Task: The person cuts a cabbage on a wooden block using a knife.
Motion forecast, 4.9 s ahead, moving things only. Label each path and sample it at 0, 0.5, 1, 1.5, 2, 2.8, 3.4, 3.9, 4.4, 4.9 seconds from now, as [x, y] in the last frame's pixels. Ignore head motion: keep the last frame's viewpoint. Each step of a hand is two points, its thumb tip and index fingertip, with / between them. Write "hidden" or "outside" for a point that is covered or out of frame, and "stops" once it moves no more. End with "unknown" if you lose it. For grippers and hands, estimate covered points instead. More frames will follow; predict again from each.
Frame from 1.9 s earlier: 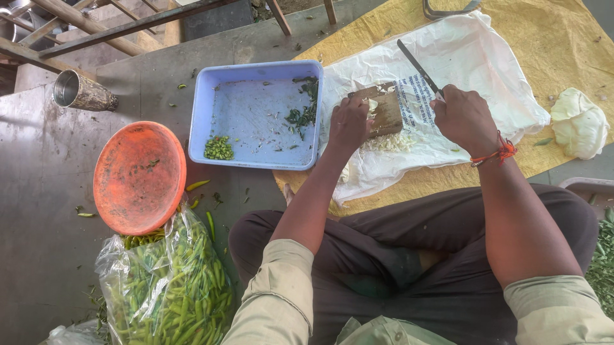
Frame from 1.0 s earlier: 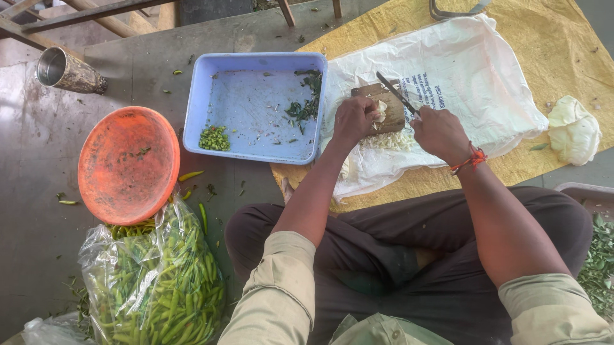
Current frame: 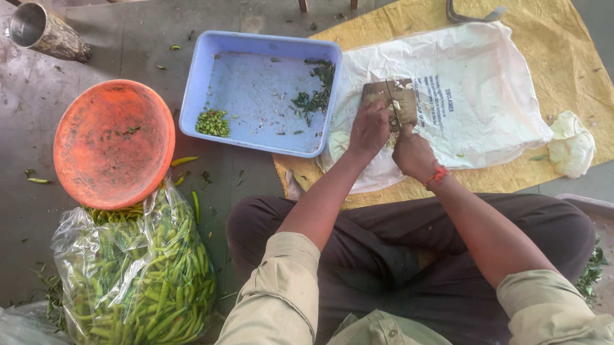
black-bladed knife: [394, 108] [394, 107] [395, 106] [394, 109] [396, 111] [395, 116] [425, 92] [440, 84] [406, 100] [410, 88]
small bunch of cabbage strips: [390, 115] [392, 116] [393, 116] [394, 118] [393, 120] [393, 116] [401, 113] [402, 117] [395, 118] [393, 117]
left hand: [385, 114]/[389, 114] [386, 113]/[388, 113] [386, 114]/[389, 112] [386, 116]/[388, 115] [385, 120]/[388, 119] [382, 119]/[387, 118] [397, 114]/[391, 115] [405, 116]/[405, 112] [399, 122]/[394, 114] [396, 119]/[399, 114]
right hand: [403, 144]/[408, 135] [404, 142]/[408, 135] [405, 143]/[407, 135] [399, 154]/[402, 147] [393, 160]/[399, 151] [398, 158]/[406, 152] [419, 132]/[424, 135] [430, 123]/[439, 132] [410, 132]/[417, 133] [399, 124]/[407, 126]

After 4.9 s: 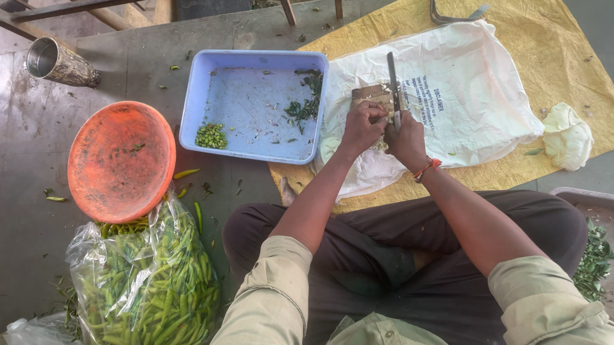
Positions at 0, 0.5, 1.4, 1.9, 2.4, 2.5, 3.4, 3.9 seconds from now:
black-bladed knife: [394, 89] [399, 86] [393, 119] [391, 114] [390, 107] [392, 105] [395, 104] [388, 115]
small bunch of cabbage strips: [381, 117] [390, 117] [386, 124] [387, 121] [388, 129] stops
right hand: [387, 124]/[395, 125] [398, 122]/[404, 123] [406, 161]/[412, 152] [404, 151]/[410, 145] [397, 143]/[402, 134] [395, 141]/[401, 137] [395, 142]/[400, 143] [397, 148]/[405, 144]

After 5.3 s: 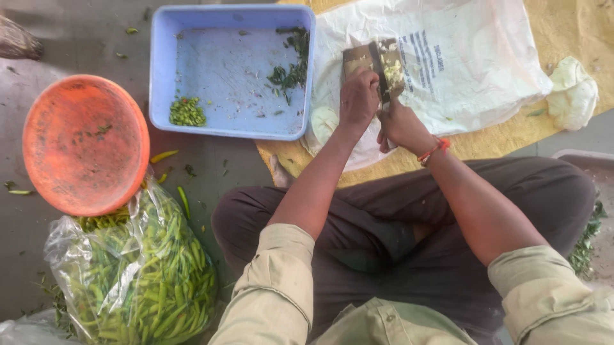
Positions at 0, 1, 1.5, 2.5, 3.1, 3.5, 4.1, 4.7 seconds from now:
black-bladed knife: [380, 75] [374, 87] [377, 97] [408, 78] [414, 82] [390, 102] [376, 80] [391, 79]
small bunch of cabbage strips: [381, 86] [384, 84] [387, 91] [386, 98] [404, 137] hidden hidden hidden
large cabbage chunk: [324, 124] [324, 124] [324, 124] [324, 124] [324, 124] [324, 124] [326, 154] [342, 141]
left hand: [374, 85]/[376, 84] [368, 94]/[370, 88] [366, 101]/[368, 99] [400, 103]/[372, 69] [406, 147]/[416, 123] [261, 104]/[246, 94] [331, 151]/[329, 131] [343, 158]/[336, 108]
right hand: [382, 121]/[388, 113] [386, 130]/[394, 106] [374, 135]/[383, 135] [411, 115]/[420, 121] [419, 120]/[425, 123] [404, 128]/[408, 129] [388, 106]/[392, 112] [391, 109]/[396, 119]

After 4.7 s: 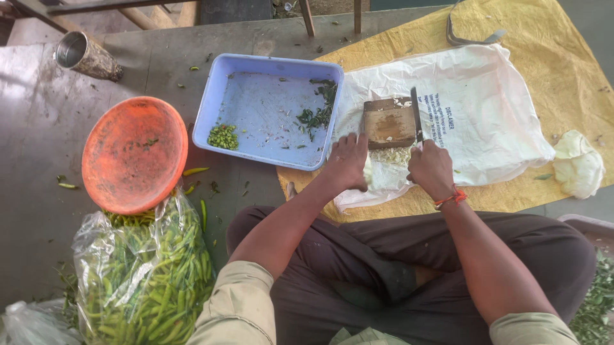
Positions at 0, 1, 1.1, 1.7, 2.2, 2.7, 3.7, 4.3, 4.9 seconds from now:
black-bladed knife: [417, 120] [399, 117] [399, 124] [401, 130] [403, 137] [401, 132] [439, 116] [406, 107] hidden
large cabbage chunk: [363, 169] [390, 126] [391, 127] [393, 119] [395, 121] [398, 122] [411, 156] [346, 182] [350, 166]
pale cabbage wedge: hidden hidden hidden hidden hidden [408, 115] [427, 133] [403, 121] [397, 118]
left hand: [361, 186]/[361, 139] [392, 151]/[384, 106] [391, 153]/[384, 108] [394, 145]/[388, 107] [395, 147]/[388, 106] [396, 149]/[390, 103] [399, 172]/[403, 130] [345, 186]/[357, 153] [387, 128]/[399, 97]
right hand: [414, 148]/[418, 158] [402, 152]/[411, 153] [404, 158]/[412, 160] [401, 168]/[413, 162] [404, 172]/[411, 163] [396, 165]/[405, 158] [421, 149]/[447, 137] [396, 140]/[415, 131] [397, 138]/[411, 132]

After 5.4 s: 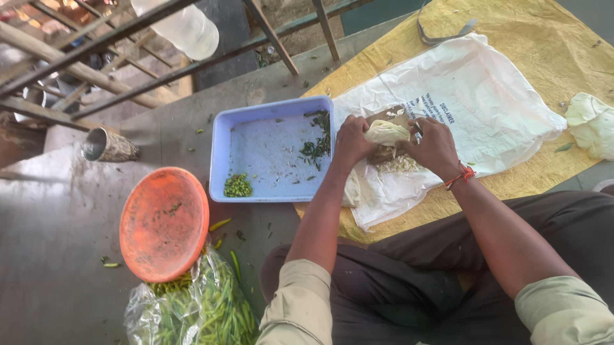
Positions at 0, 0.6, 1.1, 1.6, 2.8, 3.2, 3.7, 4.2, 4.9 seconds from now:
black-bladed knife: hidden [401, 108] [409, 120] [392, 130] [402, 158] [413, 150] [383, 133] [395, 156] [389, 137]
left hand: [379, 146]/[367, 133] [391, 146]/[387, 127] [387, 139]/[370, 130] [385, 138]/[373, 127] [379, 134]/[369, 126] [378, 134]/[368, 127] [377, 135]/[370, 126] stops
right hand: [402, 144]/[413, 124] [411, 144]/[421, 127] [412, 151]/[419, 151] [400, 158]/[409, 160] [418, 187]/[428, 187] [425, 177]/[435, 180] [394, 165]/[401, 158] [409, 185]/[418, 183] [400, 164]/[409, 165]

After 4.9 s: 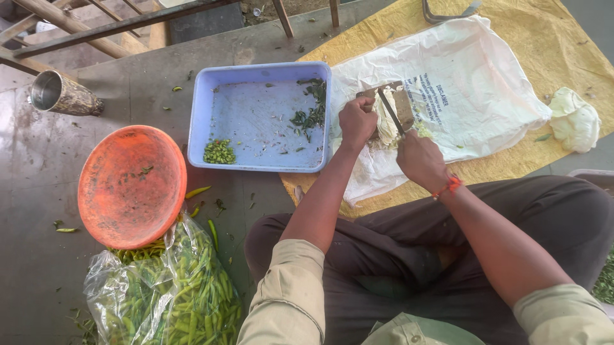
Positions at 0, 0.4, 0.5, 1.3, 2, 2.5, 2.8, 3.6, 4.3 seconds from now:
black-bladed knife: [392, 115] [380, 109] [380, 109] [389, 121] [422, 112] [463, 65] [416, 87] [396, 82] [410, 79]
pale cabbage wedge: [386, 116] [390, 108] [389, 108] [391, 112] [392, 107] [387, 104] stops
left hand: [373, 112]/[371, 101] [375, 114]/[373, 107] [376, 112]/[374, 108] [377, 114]/[375, 109] [385, 111]/[375, 106] [398, 121]/[374, 98] [395, 116]/[378, 96] [392, 102]/[375, 102] [387, 111]/[380, 100]
right hand: [401, 142]/[410, 145] [391, 143]/[397, 140] [391, 142]/[397, 139] [405, 160]/[410, 155] [429, 144]/[439, 147] [450, 110]/[455, 108] [421, 123]/[431, 107] [392, 118]/[404, 116] [387, 124]/[388, 112]

